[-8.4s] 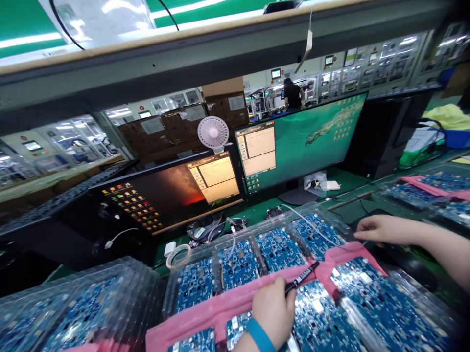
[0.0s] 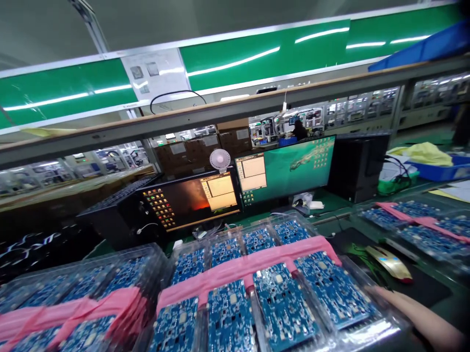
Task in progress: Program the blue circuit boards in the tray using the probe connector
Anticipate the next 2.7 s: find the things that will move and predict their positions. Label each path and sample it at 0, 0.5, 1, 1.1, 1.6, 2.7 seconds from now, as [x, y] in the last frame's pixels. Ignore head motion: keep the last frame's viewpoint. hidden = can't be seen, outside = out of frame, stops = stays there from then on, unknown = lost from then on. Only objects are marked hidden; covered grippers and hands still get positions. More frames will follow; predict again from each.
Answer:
black marker pen: hidden hidden [310, 221] [299, 214] [292, 215] [297, 216]
clear tray of blue circuit boards with pink foam: [251, 279] [250, 275] [249, 272] [249, 269] [250, 264] [250, 264]

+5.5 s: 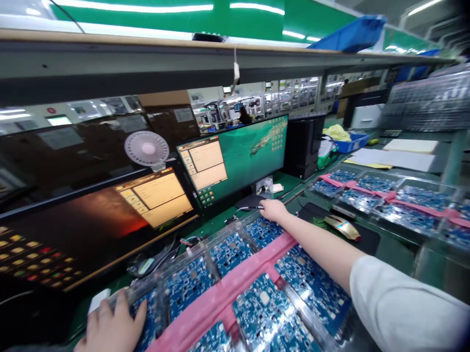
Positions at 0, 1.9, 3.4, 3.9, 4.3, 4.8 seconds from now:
black marker pen: [258, 207] [264, 210] hidden hidden [276, 313] [267, 312]
probe connector with white cable: hidden hidden [273, 219] [260, 242] [246, 268] [246, 267]

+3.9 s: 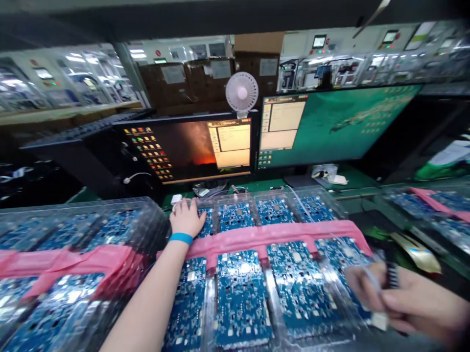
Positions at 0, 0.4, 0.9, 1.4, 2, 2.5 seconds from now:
black marker pen: hidden [311, 263] [298, 260] [297, 262] [302, 260] [297, 262]
probe connector with white cable: [311, 210] [292, 221] [288, 222] [287, 222] [277, 222] [277, 222]

